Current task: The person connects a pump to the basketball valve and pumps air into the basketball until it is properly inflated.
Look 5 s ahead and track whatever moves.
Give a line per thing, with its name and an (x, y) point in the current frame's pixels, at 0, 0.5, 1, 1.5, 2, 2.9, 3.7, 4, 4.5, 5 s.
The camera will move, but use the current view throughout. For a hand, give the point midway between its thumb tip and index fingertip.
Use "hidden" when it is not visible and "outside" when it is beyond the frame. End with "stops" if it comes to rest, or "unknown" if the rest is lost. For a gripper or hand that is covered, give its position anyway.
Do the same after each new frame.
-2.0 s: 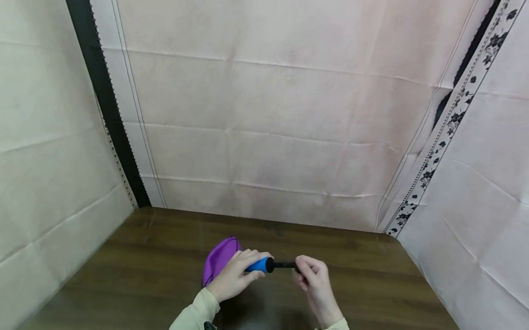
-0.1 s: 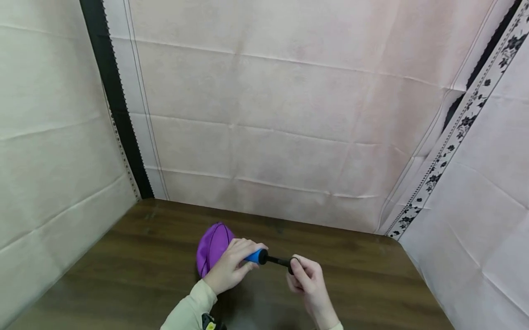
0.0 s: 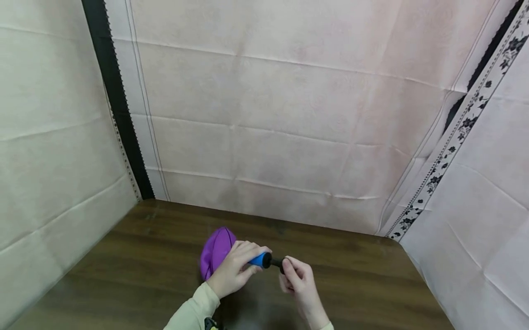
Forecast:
purple basketball: (217, 250) (217, 244) (225, 255) (214, 250) (217, 247) (207, 256) (202, 251) (208, 256) (206, 255) (209, 259)
blue and black hand pump: (259, 260) (251, 254) (269, 265) (258, 257) (255, 254) (258, 258) (247, 252) (260, 259) (256, 255) (264, 263)
left hand: (266, 260) (261, 256) (274, 264) (266, 258) (264, 255) (264, 259) (255, 253) (267, 259) (265, 256) (271, 264)
right hand: (285, 270) (297, 273) (288, 272) (293, 271) (300, 267) (274, 259) (300, 257) (285, 260) (299, 258) (281, 261)

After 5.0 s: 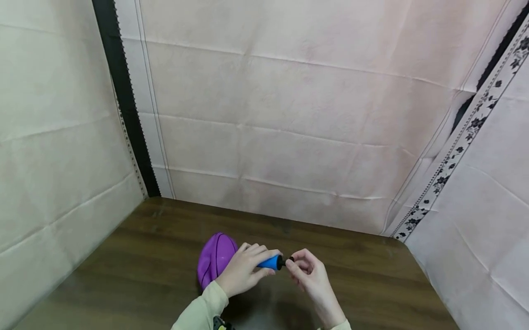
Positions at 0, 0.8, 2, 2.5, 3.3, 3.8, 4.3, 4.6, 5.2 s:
blue and black hand pump: (271, 262) (266, 263) (266, 258) (270, 266) (261, 263) (258, 258) (267, 264) (260, 256) (264, 260)
left hand: (278, 264) (273, 263) (275, 259) (277, 265) (270, 263) (268, 259) (274, 264) (269, 257) (271, 259)
right hand: (287, 261) (285, 259) (308, 258) (284, 263) (286, 262) (296, 258) (280, 260) (298, 254) (288, 257)

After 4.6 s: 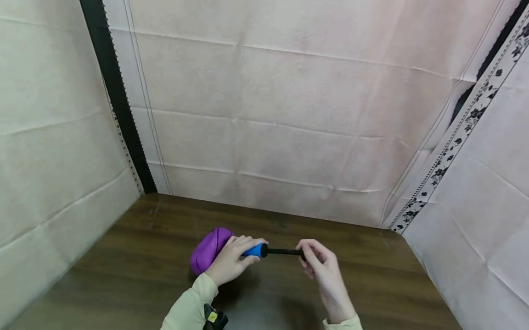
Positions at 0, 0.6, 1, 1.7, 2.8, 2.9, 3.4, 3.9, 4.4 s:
blue and black hand pump: (255, 250) (260, 254) (256, 253) (257, 251) (269, 257) (266, 254) (269, 259) (262, 251) (266, 259)
left hand: (265, 251) (267, 254) (265, 253) (265, 252) (276, 256) (274, 254) (276, 257) (272, 250) (275, 257)
right hand: (293, 248) (284, 251) (284, 253) (291, 252) (285, 255) (292, 252) (282, 257) (300, 252) (279, 256)

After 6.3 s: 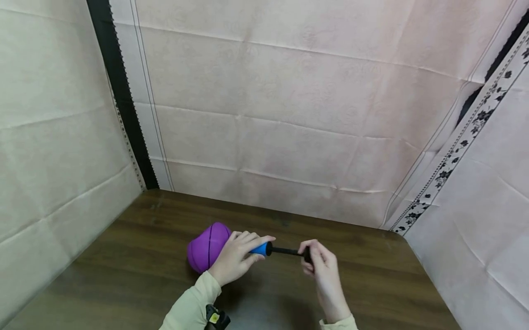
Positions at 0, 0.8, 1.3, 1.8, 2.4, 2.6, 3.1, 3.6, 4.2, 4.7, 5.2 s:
blue and black hand pump: (260, 248) (260, 247) (269, 256) (260, 249) (260, 250) (262, 249) (268, 255) (266, 256) (259, 249) (264, 257) (257, 250)
right hand: (301, 247) (311, 245) (283, 252) (302, 245) (301, 246) (304, 246) (289, 250) (284, 251) (308, 247) (281, 254) (294, 251)

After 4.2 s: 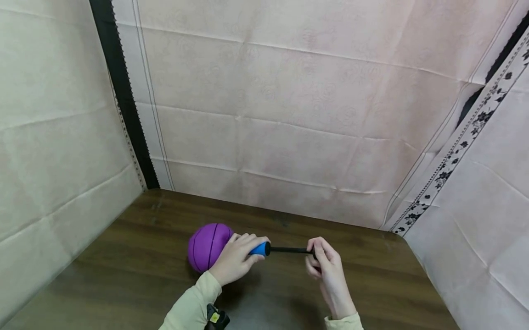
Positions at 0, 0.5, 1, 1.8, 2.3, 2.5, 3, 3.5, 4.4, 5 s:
blue and black hand pump: (259, 248) (264, 256) (257, 249) (257, 247) (263, 254) (258, 249) (266, 258) (253, 247) (262, 250) (256, 247)
left hand: (267, 250) (271, 257) (264, 250) (265, 249) (268, 254) (266, 250) (273, 261) (262, 249) (270, 253) (263, 250)
right hand: (308, 247) (281, 254) (294, 251) (294, 249) (288, 253) (307, 252) (279, 261) (295, 260) (289, 256) (304, 255)

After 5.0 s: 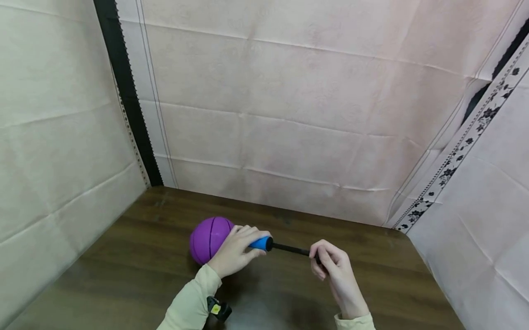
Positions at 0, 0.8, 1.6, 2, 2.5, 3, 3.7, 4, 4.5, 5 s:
right hand: (309, 251) (310, 246) (315, 247) (290, 248) (305, 247) (281, 252) (283, 250) (292, 253) (286, 244) (301, 249)

